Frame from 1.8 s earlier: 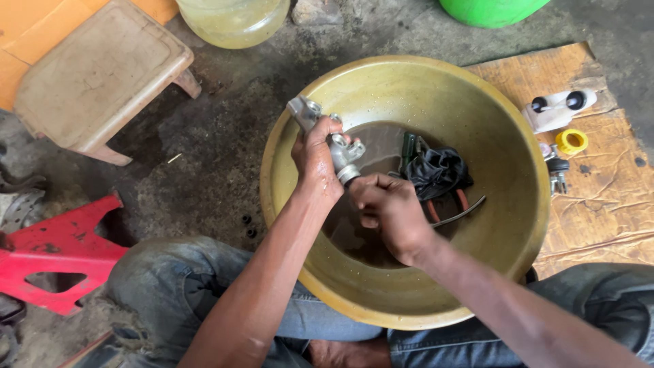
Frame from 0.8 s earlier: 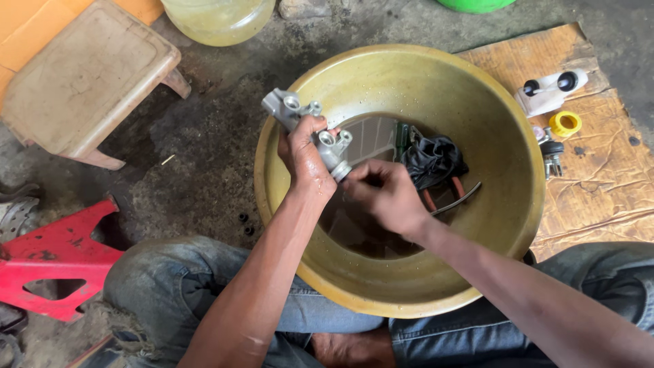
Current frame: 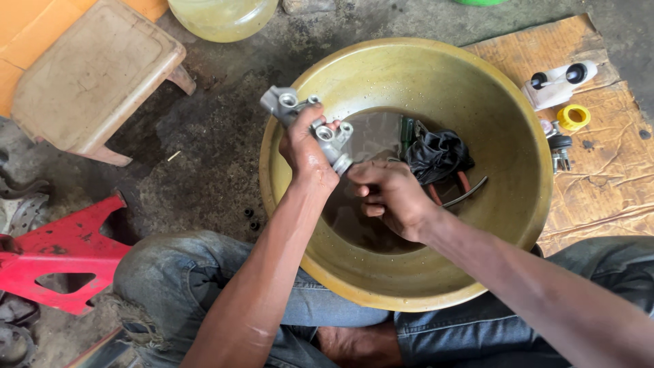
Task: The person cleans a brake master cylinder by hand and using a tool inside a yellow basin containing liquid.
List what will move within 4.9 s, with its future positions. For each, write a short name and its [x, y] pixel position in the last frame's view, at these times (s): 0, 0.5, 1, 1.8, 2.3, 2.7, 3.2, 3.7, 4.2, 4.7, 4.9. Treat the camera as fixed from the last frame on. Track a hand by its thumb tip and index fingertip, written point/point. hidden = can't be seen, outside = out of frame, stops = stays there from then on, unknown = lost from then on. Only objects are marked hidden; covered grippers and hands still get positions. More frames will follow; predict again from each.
left hand: [318, 108]/[313, 108] [311, 106]/[307, 108] [312, 107]/[313, 112] [307, 98]/[324, 103] [300, 106]/[319, 89] [299, 119]/[311, 85] [300, 118]/[306, 89] [303, 116]/[305, 89] [309, 119]/[312, 93] [305, 114]/[313, 87] [293, 110]/[324, 94]
right hand: [353, 184]/[354, 177] [353, 176]/[351, 175] [356, 172]/[355, 174] [378, 166]/[372, 163] [375, 174]/[368, 164] [358, 178]/[357, 168] [355, 171]/[353, 163] [356, 165]/[353, 162] [355, 174]/[351, 173] [358, 164]/[354, 171] [378, 154]/[369, 161]

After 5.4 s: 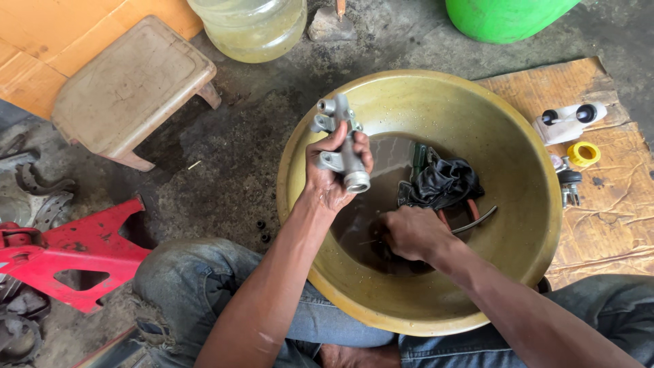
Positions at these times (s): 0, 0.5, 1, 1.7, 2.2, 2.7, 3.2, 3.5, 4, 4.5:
silver brake master cylinder: [343, 143] [336, 143] [340, 149] [342, 154] [348, 158] [355, 164] [363, 155] [352, 155] [346, 132] [349, 136]
small piece of sandpaper: [376, 180] [366, 181] hidden hidden hidden hidden [390, 170] [391, 171] hidden hidden
left hand: [339, 124]/[356, 124] [332, 122]/[341, 125] [341, 129]/[344, 139] [348, 137]/[348, 147] [354, 143]/[355, 149] [354, 151]/[364, 152] [351, 145]/[373, 147] [372, 154]/[336, 152] [379, 143]/[348, 128] [379, 145]/[357, 135]
right hand: [383, 230]/[382, 226] [377, 195]/[377, 182] [367, 191]/[367, 182] [380, 199]/[371, 190] [385, 195]/[376, 185] [385, 183]/[381, 179] [399, 174]/[396, 168] [402, 178]/[399, 169] [396, 176]/[399, 174] [395, 173]/[400, 177]

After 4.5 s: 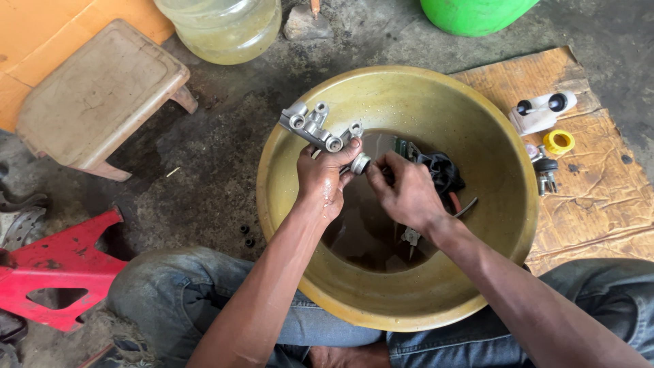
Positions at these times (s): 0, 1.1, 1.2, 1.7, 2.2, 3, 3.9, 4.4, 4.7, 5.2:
silver brake master cylinder: [325, 136] [320, 142] [317, 145] [321, 144] [318, 145] [322, 153] [328, 140] stops
left hand: [354, 144]/[333, 135] [359, 159]/[338, 137] [355, 155]/[346, 143] [356, 152]/[349, 144] [356, 162]/[335, 139] [353, 167]/[341, 141] [369, 171]/[349, 145] [370, 172]/[354, 144] [364, 172]/[347, 140] [346, 158]/[347, 142]
right hand: [372, 171]/[378, 175] [371, 173]/[369, 178] [372, 168]/[376, 173] [375, 168]/[380, 172] [374, 174]/[374, 177] [371, 174]/[368, 190] [374, 175]/[369, 189] [376, 174]/[375, 181] [378, 173]/[370, 187] [379, 201]/[370, 193]

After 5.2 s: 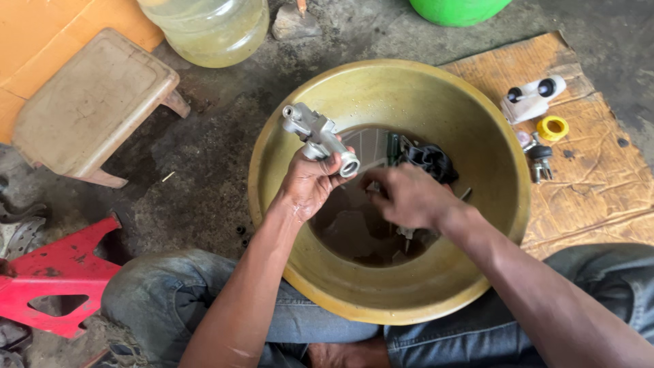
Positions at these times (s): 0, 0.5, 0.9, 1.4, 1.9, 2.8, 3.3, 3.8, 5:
silver brake master cylinder: [320, 138] [314, 128] [312, 130] [305, 129] [324, 137] [307, 132] [306, 136] [302, 131] [332, 146]
wet black rag: [429, 162] [429, 162] [429, 162] [429, 162] [429, 162] [429, 162] [429, 162] [429, 162] [388, 155]
left hand: [338, 155]/[339, 139] [339, 156]/[331, 130] [343, 153]/[327, 130] [325, 140]/[324, 128] [345, 140]/[348, 148] [343, 137]/[321, 156] [339, 141]/[301, 149] [339, 137]/[296, 145] [337, 133]/[344, 144]
right hand: [373, 196]/[364, 189] [370, 202]/[361, 186] [365, 197]/[351, 163] [371, 191]/[363, 174] [364, 200]/[357, 193] [347, 177]/[353, 184] [346, 183]/[345, 192] [348, 181]/[352, 188] [391, 165]/[399, 163]

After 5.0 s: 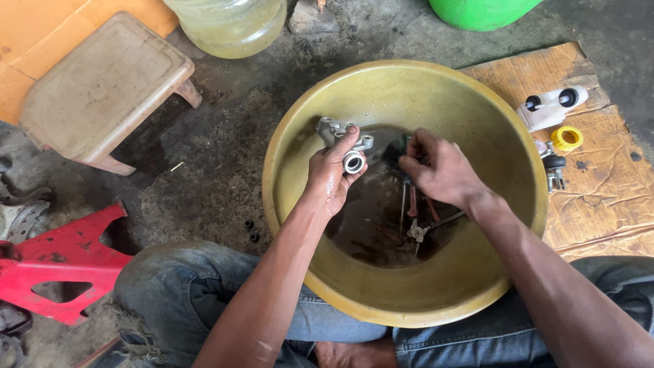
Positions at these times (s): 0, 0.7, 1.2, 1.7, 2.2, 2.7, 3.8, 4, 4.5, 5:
silver brake master cylinder: [345, 143] [334, 135] [316, 129] [319, 137] [317, 134] [328, 126] [306, 132] [290, 135] [304, 151] [324, 147]
wet black rag: [401, 155] [375, 207] [356, 210] [351, 221] [350, 222] [387, 220] [455, 183] stops
left hand: [352, 131]/[357, 142] [367, 141]/[332, 138] [359, 138]/[316, 125] [357, 144]/[316, 135] [354, 144]/[310, 134] [347, 130]/[334, 128] [312, 135]/[314, 123] [303, 139]/[313, 128] [326, 160]/[324, 152] [344, 153]/[340, 154]
right hand: [405, 165]/[412, 164] [375, 176]/[384, 159] [369, 191]/[363, 182] [367, 198]/[358, 190] [371, 200]/[362, 196] [426, 198]/[412, 188] [373, 229]/[370, 220] [365, 230]/[360, 219] [364, 192]/[359, 184] [366, 189]/[359, 172]

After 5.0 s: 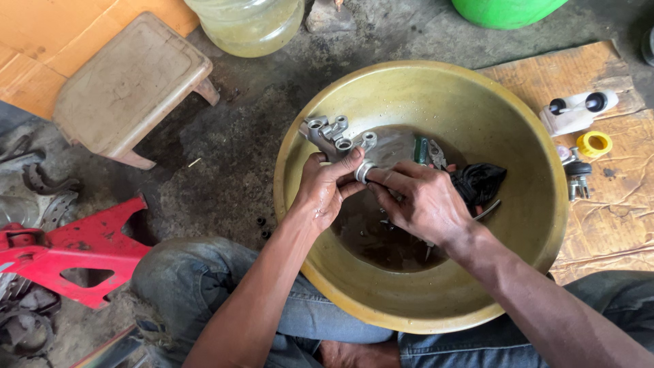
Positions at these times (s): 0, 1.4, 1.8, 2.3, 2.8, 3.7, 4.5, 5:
small piece of sandpaper: hidden hidden hidden hidden hidden [381, 215] [369, 235] [397, 210]
left hand: [357, 152]/[353, 153] [361, 154]/[356, 149] [358, 160]/[341, 146] [352, 170]/[353, 150] [352, 170]/[351, 144] [332, 156]/[348, 131] [341, 160]/[351, 149] [333, 152]/[349, 152]
right hand: [377, 190]/[371, 172] [377, 195]/[370, 181] [370, 193]/[364, 181] [373, 186]/[360, 181] [373, 182]/[361, 182] [388, 224]/[380, 213] [375, 224]/[360, 192] [408, 194]/[378, 186]

